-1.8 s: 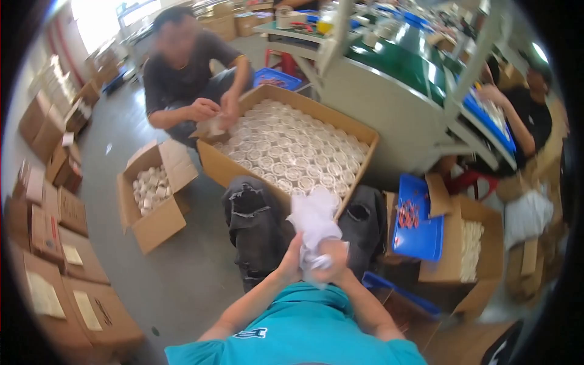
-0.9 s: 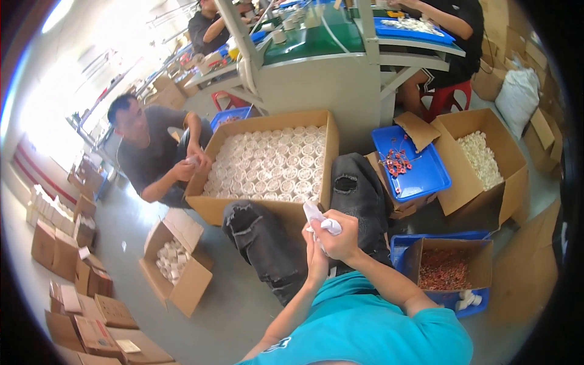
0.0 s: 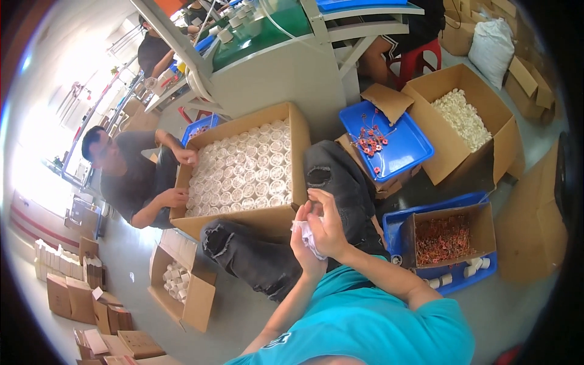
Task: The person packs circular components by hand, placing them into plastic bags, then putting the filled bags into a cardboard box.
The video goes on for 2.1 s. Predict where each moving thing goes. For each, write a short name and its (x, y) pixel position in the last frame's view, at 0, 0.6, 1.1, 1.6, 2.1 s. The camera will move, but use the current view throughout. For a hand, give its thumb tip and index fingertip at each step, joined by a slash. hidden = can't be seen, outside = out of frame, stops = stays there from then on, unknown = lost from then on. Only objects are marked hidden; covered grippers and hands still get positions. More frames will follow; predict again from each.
white paper sheet: (308, 237) (341, 222) hidden hidden hidden
left hand: (296, 226)/(303, 205) (313, 216)/(332, 192) (343, 210)/(350, 189) (316, 360)/(338, 355) (320, 337)/(342, 346)
right hand: (313, 214)/(312, 196) (321, 234)/(334, 232) unknown

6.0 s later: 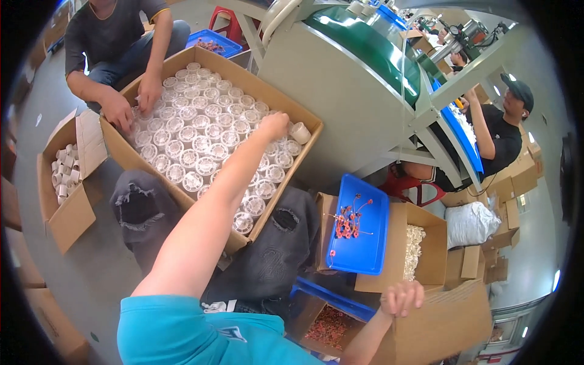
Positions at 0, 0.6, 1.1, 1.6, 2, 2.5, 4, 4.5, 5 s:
flat cardboard piece: (442, 321) (429, 327) (370, 321) (303, 292) (417, 231) (367, 207) (377, 217) stops
bunch of clear plastic bags: (279, 136) (284, 142) (272, 132) (284, 158) (285, 152) (268, 140) (266, 151) (265, 154) (254, 145)
left hand: (285, 130)/(283, 129) (283, 125)/(279, 121) (275, 124)/(271, 123) (289, 153)/(286, 149) (292, 144)/(287, 146) (273, 119)/(269, 116) (269, 145)/(268, 141) (269, 131)/(269, 126) (263, 126)/(262, 121)
right hand: (400, 292)/(397, 298) (384, 288)/(380, 292) (373, 297)/(373, 301) (368, 292)/(366, 295) (408, 251)/(405, 249) (364, 205)/(372, 194) (275, 173)/(276, 168) (283, 160)/(285, 158) (274, 151)/(268, 140)

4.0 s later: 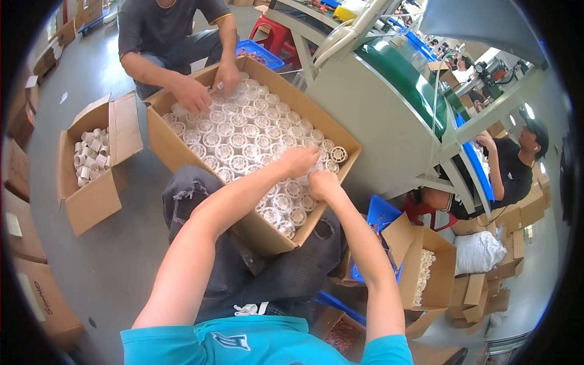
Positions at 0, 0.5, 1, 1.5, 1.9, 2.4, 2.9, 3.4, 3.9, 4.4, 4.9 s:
bunch of clear plastic bags: (310, 167) (310, 169) (303, 160) (290, 194) (299, 187) (301, 188) (291, 195) (256, 194) (259, 214) (273, 204) (251, 215)
bunch of clear plastic bags: hidden (328, 188) (327, 190) (323, 191) (316, 214) (317, 216) (316, 212) (298, 213) (301, 209) (311, 218) (293, 231)
left hand: (314, 162)/(313, 158) (317, 149)/(317, 144) (314, 144)/(313, 139) (305, 186)/(302, 179) (311, 170)/(307, 166) (312, 161)/(306, 159) (306, 184)/(305, 180) (279, 186)/(281, 181) (273, 208)/(275, 206) (293, 185)/(293, 184) (264, 219)/(268, 215)
right hand: (316, 188)/(316, 184) (327, 177)/(328, 176) (319, 168)/(314, 157) (313, 170)/(318, 166) (311, 201)/(314, 194) (315, 201)/(316, 199) (313, 198)/(311, 194) (295, 198)/(293, 195) (297, 189)/(293, 183) (304, 206)/(301, 201) (293, 225)/(289, 221)

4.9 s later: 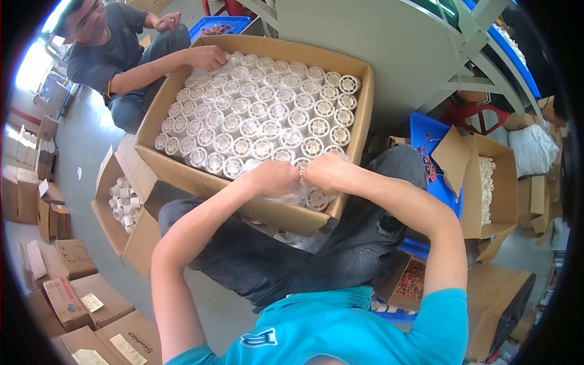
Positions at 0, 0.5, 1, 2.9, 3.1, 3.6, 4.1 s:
bunch of clear plastic bags: (278, 193) (279, 196) (258, 187) (234, 159) (243, 178) (243, 177) (243, 149)
bunch of clear plastic bags: (328, 192) (339, 187) (334, 200) (308, 174) (306, 172) (311, 159) (313, 157)
left hand: (292, 191)/(296, 184) (295, 194)/(296, 188) (281, 177)/(285, 171) (246, 153)/(251, 145) (247, 172)/(253, 160) (246, 174)/(252, 164) (251, 138)/(253, 130)
right hand: (326, 184)/(321, 181) (327, 171)/(322, 169) (323, 200)/(314, 195) (290, 163)/(288, 160) (287, 160)/(280, 158) (295, 138)/(291, 134) (301, 139)/(298, 138)

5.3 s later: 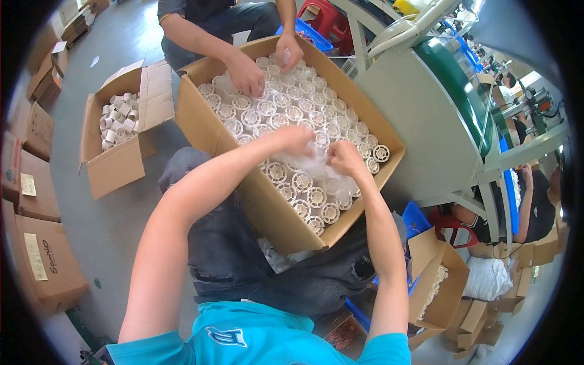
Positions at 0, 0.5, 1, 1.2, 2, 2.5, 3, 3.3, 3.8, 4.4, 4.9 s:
bunch of clear plastic bags: (302, 161) (302, 163) (313, 138) (311, 131) (311, 145) (321, 103) (312, 142) (308, 143) (322, 138) (313, 145) (323, 127)
bunch of clear plastic bags: (341, 183) (353, 160) (351, 173) (348, 169) (354, 163) (356, 154) (371, 143) (360, 154) (362, 135) (361, 132) (349, 143)
left hand: (312, 150)/(309, 139) (307, 155)/(307, 144) (328, 130)/(328, 125) (323, 123)/(323, 116) (318, 134)/(319, 132) (327, 87)/(330, 93) (330, 134)/(327, 124) (328, 134)/(330, 128) (338, 123)/(334, 118) (329, 133)/(325, 128) (340, 111)/(334, 113)
right hand: (329, 161)/(330, 155) (361, 136)/(362, 129) (340, 152)/(341, 147) (343, 149)/(343, 147) (356, 142)/(352, 136) (361, 138)/(359, 136) (382, 116)/(382, 116) (362, 132)/(359, 125) (376, 118)/(375, 116) (376, 116)/(376, 118) (350, 122)/(352, 117)

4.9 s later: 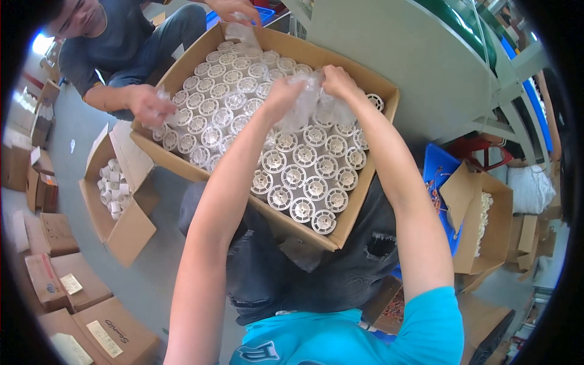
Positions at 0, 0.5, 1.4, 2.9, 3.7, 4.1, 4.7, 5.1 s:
bunch of clear plastic bags: (297, 106) (294, 136) (264, 125) (283, 114) (281, 125) (283, 117) (284, 120) (288, 121)
bunch of clear plastic bags: (335, 109) (326, 96) (325, 97) (352, 110) (343, 115) (347, 114) (346, 118) (345, 120)
left hand: (306, 82)/(303, 85) (311, 117)/(306, 102) (281, 108)/(279, 98) (284, 96)/(285, 89) (282, 103)/(284, 96) (286, 98)/(287, 91) (288, 91)/(286, 84) (291, 98)/(286, 89)
right hand: (326, 85)/(326, 79) (330, 69)/(330, 64) (321, 73)/(321, 70) (334, 82)/(337, 77) (319, 88)/(320, 77) (327, 90)/(323, 86) (319, 99)/(318, 89) (319, 97)/(321, 88)

